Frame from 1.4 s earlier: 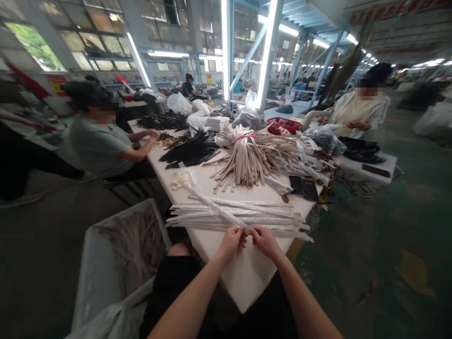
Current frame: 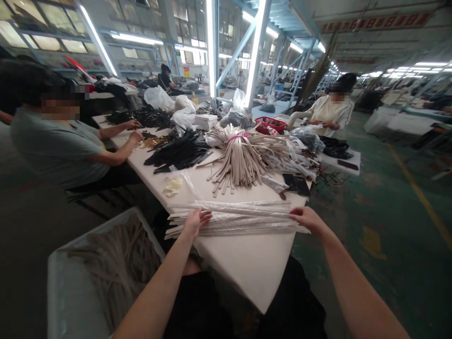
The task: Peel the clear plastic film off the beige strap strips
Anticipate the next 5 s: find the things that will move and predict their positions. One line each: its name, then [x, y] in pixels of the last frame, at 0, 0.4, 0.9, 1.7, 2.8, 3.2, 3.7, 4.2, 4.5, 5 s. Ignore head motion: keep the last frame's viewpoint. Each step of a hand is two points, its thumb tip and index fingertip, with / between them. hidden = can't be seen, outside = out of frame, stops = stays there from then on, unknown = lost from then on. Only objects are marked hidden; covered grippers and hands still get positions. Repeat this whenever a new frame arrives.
clear plastic film sleeve: [189, 185] [189, 185] [197, 177] [212, 194] [204, 199] [210, 201] [214, 204] [217, 203] stops
beige strap strip: hidden hidden hidden hidden [232, 179] [255, 219] [242, 205] [236, 203] [234, 204] [239, 205]
left hand: [203, 209]/[205, 212] [239, 233]/[239, 238] [236, 232]/[237, 238] [238, 214]/[240, 220] [234, 219]/[233, 216] [236, 220]/[237, 223] [235, 219]/[237, 224] [241, 223]/[243, 227] [244, 226]/[243, 227] [239, 223]/[238, 223]
right hand: [290, 218]/[291, 218] [219, 198]/[220, 201] [204, 174]/[203, 176] [240, 221]/[242, 228] [237, 193]/[238, 189] [268, 239]/[262, 238] [245, 226]/[244, 228] [245, 225]/[243, 234] [245, 222]/[244, 233] [250, 226]/[246, 230]

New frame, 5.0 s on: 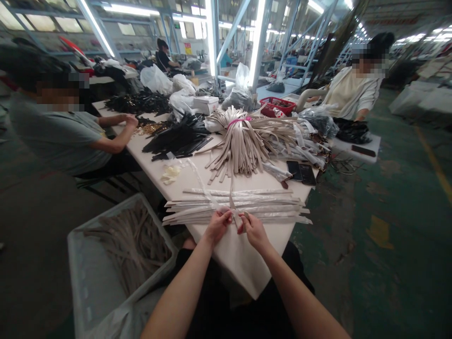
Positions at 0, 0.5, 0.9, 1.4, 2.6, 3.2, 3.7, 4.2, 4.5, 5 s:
beige strap strip: [232, 194] [233, 194] [234, 194] [235, 196] [257, 207] [250, 219] [246, 213] [240, 208] stops
left hand: [231, 213]/[231, 213] [231, 213]/[231, 213] [235, 217]/[234, 214] [238, 216]/[235, 214] [240, 217]/[238, 217] [240, 214]/[244, 225] [241, 210]/[244, 222] [235, 210]/[237, 220] [240, 208]/[240, 217] [246, 212]/[245, 221]
right hand: [243, 217]/[239, 220] [239, 220]/[235, 225] [235, 220]/[234, 230] [241, 225]/[241, 231] [252, 221]/[253, 228] [254, 219]/[256, 229] [257, 215]/[259, 223] [258, 215]/[260, 223] [255, 216]/[258, 226] [253, 214]/[254, 222]

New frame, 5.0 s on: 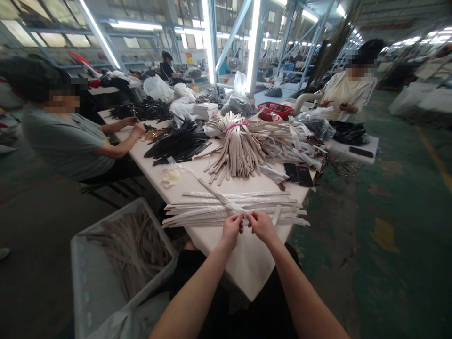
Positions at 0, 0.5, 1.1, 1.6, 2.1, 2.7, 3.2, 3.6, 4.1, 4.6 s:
clear plastic film sleeve: [211, 191] [213, 193] [214, 194] [220, 198] [233, 205] [227, 202] hidden hidden hidden hidden
beige strap strip: [239, 211] [239, 212] [236, 210] [236, 210] [236, 207] [227, 202] hidden hidden hidden hidden
clear plastic film sleeve: hidden hidden hidden hidden hidden [174, 168] [169, 161] [222, 162] [222, 208] [217, 215]
left hand: [242, 213]/[242, 222] [244, 215]/[246, 223] [244, 215]/[246, 224] [252, 221]/[253, 231] [216, 193]/[220, 192] [167, 195]/[162, 192] [186, 167]/[186, 168] [221, 162]/[221, 162] [203, 192]/[206, 194] [182, 218]/[183, 217]
right hand: [249, 216]/[250, 223] [251, 218]/[253, 227] [252, 218]/[254, 228] [254, 216]/[252, 217] [276, 225]/[282, 233] [277, 201]/[277, 202] [238, 227]/[231, 223] [238, 217]/[239, 207] [241, 215]/[237, 216] [250, 209]/[250, 215]

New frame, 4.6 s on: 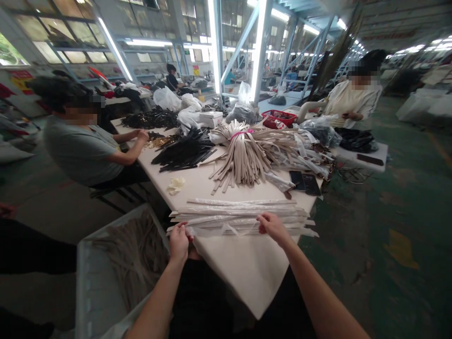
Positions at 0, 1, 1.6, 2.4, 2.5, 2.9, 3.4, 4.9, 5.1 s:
clear plastic film sleeve: [222, 224] [228, 238] [220, 228] [232, 221] [227, 222] [224, 228] [235, 224] [212, 206] [227, 213]
left hand: [187, 226]/[188, 225] [215, 276]/[212, 282] [217, 270]/[215, 277] [232, 240]/[236, 239] [234, 237]/[239, 238] [206, 205]/[211, 205] [216, 215]/[215, 219] [173, 185]/[172, 183] [212, 213]/[212, 212]
right hand: [256, 218]/[256, 224] [245, 190]/[243, 188] [209, 166]/[212, 161] [228, 244]/[230, 254] [230, 250]/[232, 259] [255, 258]/[257, 263] [256, 237]/[259, 245] [254, 213]/[254, 220] [246, 215]/[246, 223]

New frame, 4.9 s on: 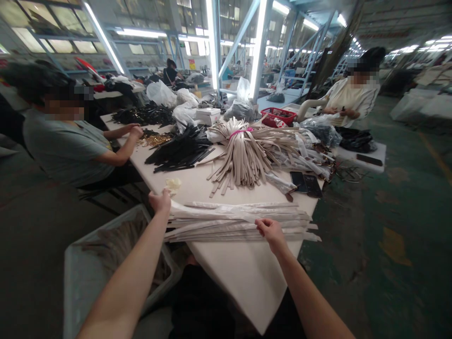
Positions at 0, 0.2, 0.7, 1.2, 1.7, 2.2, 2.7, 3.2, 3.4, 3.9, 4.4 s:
clear plastic film sleeve: [212, 213] [229, 221] [234, 221] [224, 221] [221, 220] [221, 221] [220, 221] [217, 223] [218, 224] [215, 217] [212, 213]
beige strap strip: hidden hidden hidden hidden hidden [241, 176] [249, 202] [242, 203] [242, 203] [244, 205] [254, 217]
left hand: [168, 189]/[167, 187] [212, 221]/[212, 219] [243, 226]/[244, 228] [235, 222]/[235, 225] [231, 220]/[232, 222] [233, 221]/[233, 223] [230, 221]/[232, 222] [230, 222]/[231, 223] [233, 224]/[233, 228] [238, 227]/[238, 233] [242, 229]/[241, 235]
right hand: [257, 220]/[257, 227] [249, 221]/[248, 230] [245, 223]/[242, 233] [238, 183]/[237, 188] [246, 206]/[250, 208] [239, 196]/[240, 187] [253, 231]/[250, 229] [239, 232]/[238, 239] [237, 231]/[236, 238] [246, 236]/[246, 247] [254, 237]/[256, 245]

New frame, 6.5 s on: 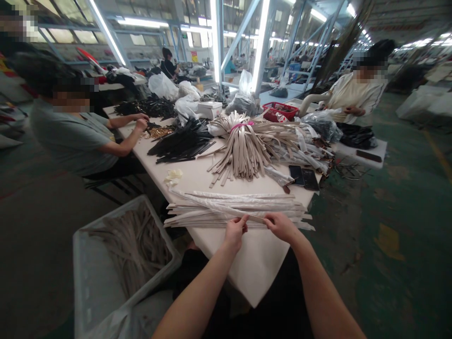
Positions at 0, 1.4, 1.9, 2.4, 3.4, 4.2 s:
clear plastic film sleeve: [203, 202] [206, 202] [216, 204] hidden hidden hidden
bunch of film-covered beige straps: [237, 210] [237, 210] [237, 210] [237, 210] [222, 208] [206, 207]
left hand: [250, 216]/[248, 222] [245, 216]/[247, 222] [255, 231]/[256, 236] [171, 282]/[176, 285] [200, 217]/[205, 202] [180, 219]/[183, 211]
right hand: [262, 220]/[264, 226] [261, 219]/[264, 227] [266, 215]/[268, 221] [236, 232]/[235, 223] [261, 210]/[252, 200] [247, 202]/[241, 199]

